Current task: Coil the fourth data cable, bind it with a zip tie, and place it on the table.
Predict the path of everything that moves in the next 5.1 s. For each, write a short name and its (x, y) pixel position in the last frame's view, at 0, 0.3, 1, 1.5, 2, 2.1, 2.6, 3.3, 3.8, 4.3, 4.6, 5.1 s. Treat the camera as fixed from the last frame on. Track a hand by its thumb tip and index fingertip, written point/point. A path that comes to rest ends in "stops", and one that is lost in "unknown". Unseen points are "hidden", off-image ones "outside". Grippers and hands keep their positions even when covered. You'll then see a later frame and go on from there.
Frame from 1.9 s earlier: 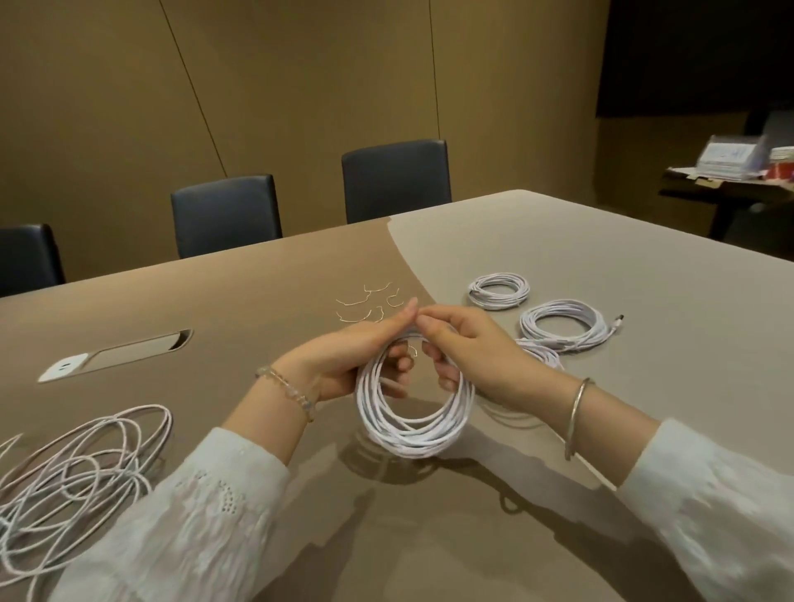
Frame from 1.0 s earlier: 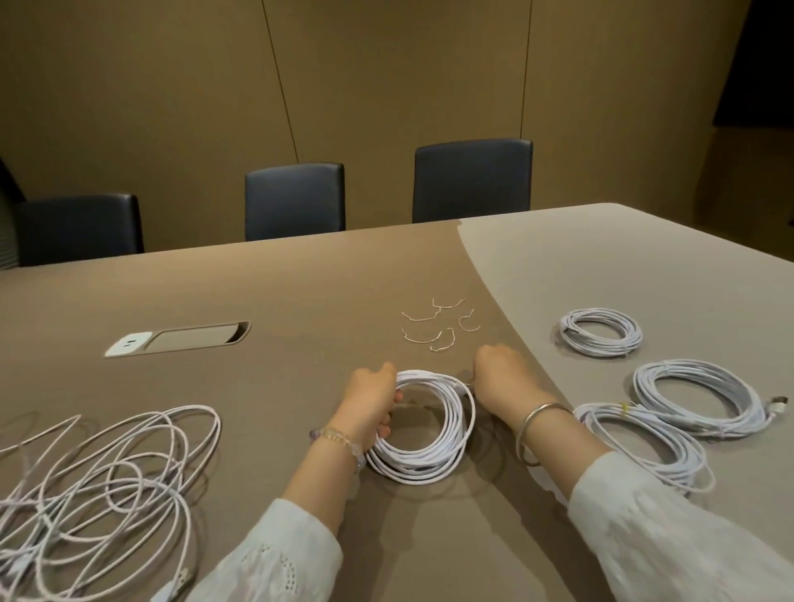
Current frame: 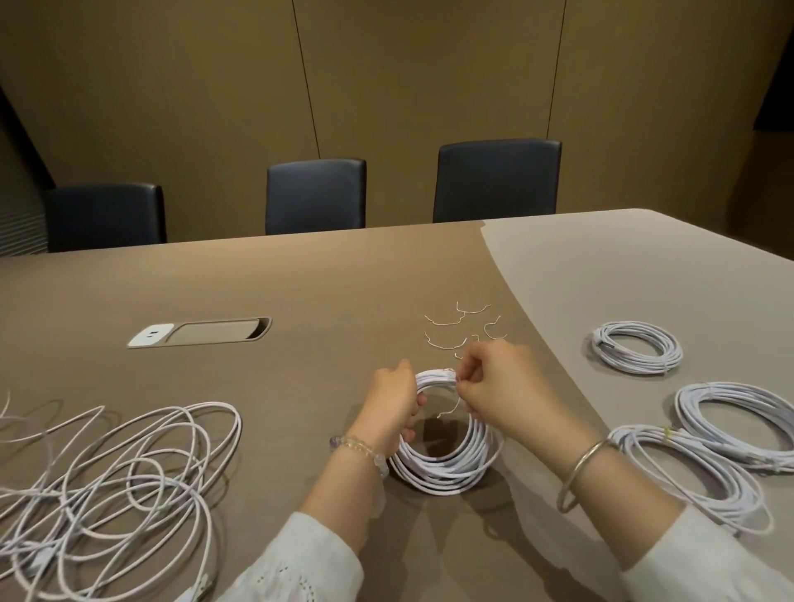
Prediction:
coiled white data cable: (442, 433) (443, 432) (450, 415) (464, 425) (456, 427) (450, 427) (443, 438) (430, 509) (459, 435) (473, 385) (471, 391) (465, 405)
white twist tie: (449, 406) (439, 383) (435, 358) (453, 347) (445, 348) (445, 350) (450, 358) (446, 413) (476, 372) (489, 351) (474, 331) (465, 329)
left hand: (403, 362)/(418, 386) (410, 370)/(423, 386) (427, 339)/(427, 361) (449, 342)/(440, 363) (463, 364)/(464, 381) (461, 370)/(463, 380) (463, 382)/(462, 389) (468, 437)/(442, 442) (486, 394)/(467, 401) (490, 353)/(479, 306) (491, 354)/(461, 291) (488, 362)/(460, 304)
right hand: (471, 381)/(459, 384) (449, 385)/(444, 391) (434, 369)/(441, 369) (447, 365)/(453, 350) (451, 343)/(443, 347) (455, 355)/(450, 344) (455, 368)/(457, 368) (455, 411)/(447, 408) (470, 360)/(468, 364) (479, 340)/(482, 334) (480, 323)/(465, 314) (469, 331)/(452, 331)

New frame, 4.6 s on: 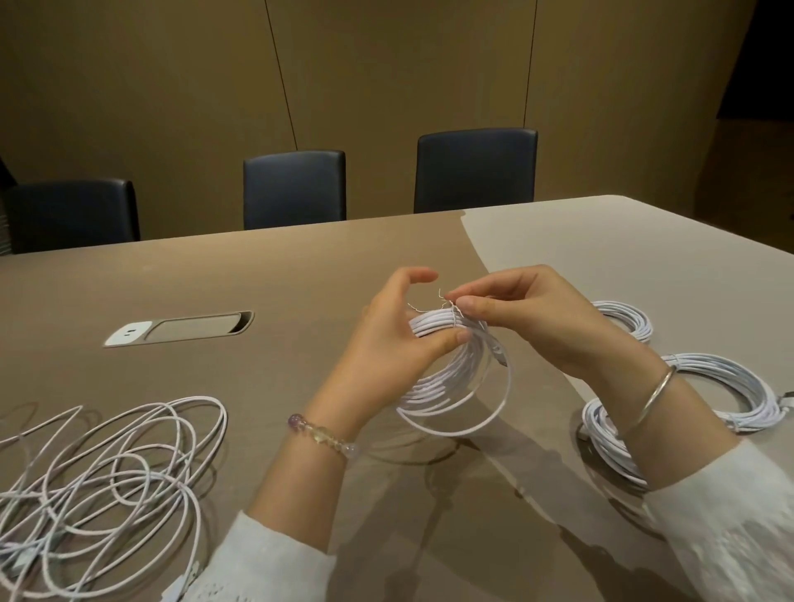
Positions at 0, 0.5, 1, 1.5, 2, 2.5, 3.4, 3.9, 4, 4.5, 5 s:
coiled white data cable: (453, 369) (447, 382) (458, 331) (430, 337) (391, 379) (389, 369) (386, 369) (393, 371) (394, 371) (400, 384) (387, 392)
white twist tie: (454, 310) (446, 308) (481, 276) (475, 307) (432, 387) (429, 381) (420, 402) (424, 403) (424, 404) (434, 429) (411, 452)
white twist tie: hidden hidden (453, 330) (453, 330) (453, 330) (429, 332) (381, 336) (377, 317) (380, 316) stops
left hand: (471, 332)/(441, 273) (468, 340)/(440, 286) (458, 341)/(436, 325) (409, 314)/(416, 335) (352, 354)/(372, 358) (350, 339)/(372, 354) (355, 331)/(378, 354) (370, 326)/(388, 324) (371, 324)/(387, 323) (387, 332)/(397, 336) (400, 345)/(403, 349)
right hand: (459, 302)/(445, 294) (449, 309)/(433, 311) (471, 272)/(467, 298) (476, 306)/(457, 332) (457, 344)/(445, 338) (446, 332)/(450, 336) (393, 333)/(381, 326) (392, 327)/(382, 316) (393, 328)/(384, 320) (387, 323)/(386, 318) (396, 326)/(390, 321)

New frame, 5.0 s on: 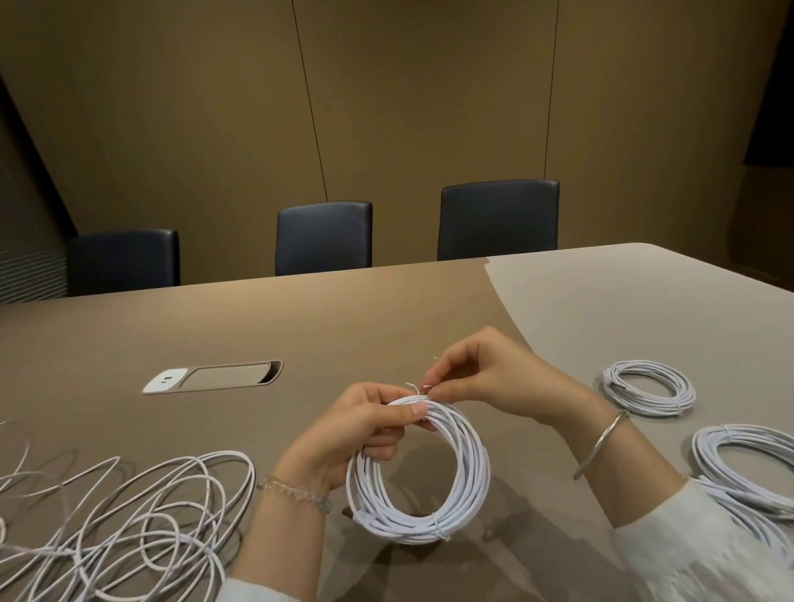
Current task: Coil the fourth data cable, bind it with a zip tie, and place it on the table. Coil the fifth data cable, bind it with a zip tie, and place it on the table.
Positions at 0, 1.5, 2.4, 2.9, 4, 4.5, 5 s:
coiled white data cable: (419, 470) (430, 427) (419, 521) (413, 516) stops
white twist tie: (442, 532) (445, 461) (461, 548) hidden hidden hidden hidden
white twist tie: (417, 391) (434, 368) (417, 457) hidden (401, 467) stops
loose white USB cable: (151, 529) (151, 529) (151, 529) (187, 558) (179, 537) stops
left hand: (430, 414)/(433, 418) (439, 383)/(417, 333) (382, 483)/(379, 469) (140, 569)/(148, 556) outside (16, 584)/(16, 598) (100, 520)/(94, 543)
right hand: (427, 395)/(421, 389) (427, 357)/(423, 355) (402, 464)/(405, 442) (178, 551)/(179, 548) (263, 552)/(255, 557) (224, 528)/(222, 516) (170, 536)/(165, 465)

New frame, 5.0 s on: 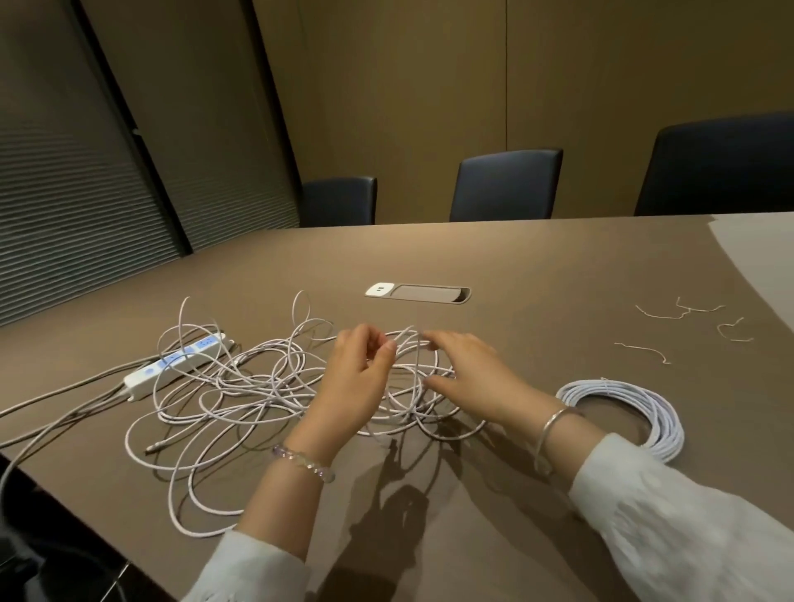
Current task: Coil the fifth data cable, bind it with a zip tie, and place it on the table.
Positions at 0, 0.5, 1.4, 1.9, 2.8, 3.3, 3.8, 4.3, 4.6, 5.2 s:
left hand: (392, 342)/(390, 353) (359, 338)/(358, 349) (322, 285)/(331, 294) (323, 279)/(330, 287) (333, 358)/(343, 369) (381, 391)/(383, 393) (431, 472)/(422, 455) (404, 354)/(404, 359) (377, 268)/(372, 275) (319, 223)/(321, 230)
right hand: (420, 373)/(415, 327) (421, 392)/(401, 383) (434, 383)/(430, 383) (446, 320)/(444, 325) (431, 332)/(434, 364) (433, 346)/(433, 370) (448, 360)/(443, 367) (466, 364)/(451, 362) (450, 356)/(428, 327) (481, 312)/(465, 312)

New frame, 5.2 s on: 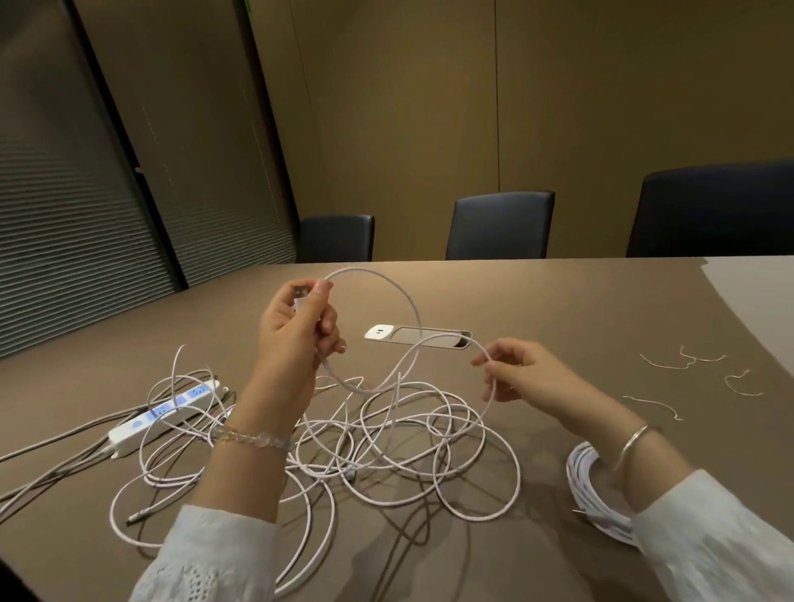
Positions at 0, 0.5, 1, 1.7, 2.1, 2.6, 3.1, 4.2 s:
loose white USB cable: (416, 432) (424, 429) (429, 436) (440, 440) (437, 435) (436, 435) (435, 428) (439, 438)
left hand: (328, 282)/(329, 290) (332, 288)/(335, 293) (407, 300)/(429, 332) (447, 408)/(443, 411) (411, 334)/(413, 338) (398, 250)/(398, 233) (391, 251)/(398, 257) (414, 329)/(443, 360)
right hand: (490, 368)/(474, 368) (530, 381)/(518, 388) (431, 334)/(426, 322) (476, 288)/(451, 298) (506, 337)/(461, 311) (482, 335)/(456, 335) (438, 347)/(432, 348) (446, 331)/(455, 324)

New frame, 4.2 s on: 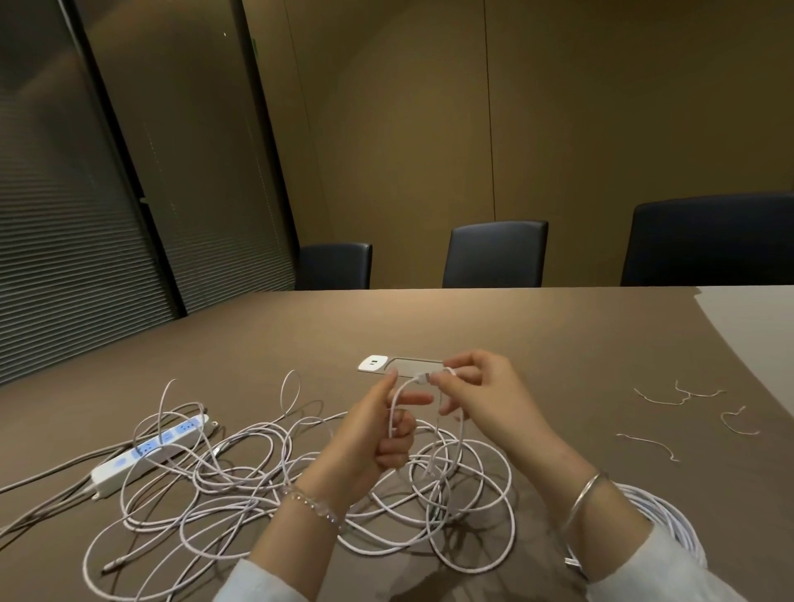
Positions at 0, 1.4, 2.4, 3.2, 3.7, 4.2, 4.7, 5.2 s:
loose white USB cable: (424, 484) (417, 491) (404, 480) (414, 491) (409, 480) (411, 470) (420, 480) (409, 496)
left hand: (400, 369)/(429, 401) (431, 403)/(435, 436) (316, 321)/(320, 343) (406, 354)/(418, 371) (323, 315)/(320, 333) (295, 326)/(294, 344) (343, 352)/(356, 378) (374, 346)/(398, 377)
right hand: (432, 372)/(441, 364) (424, 415)/(417, 371) (460, 408)/(471, 430) (398, 398)/(409, 397) (421, 443)/(420, 451) (483, 400)/(491, 411) (433, 373)/(425, 381) (396, 407)/(379, 406)

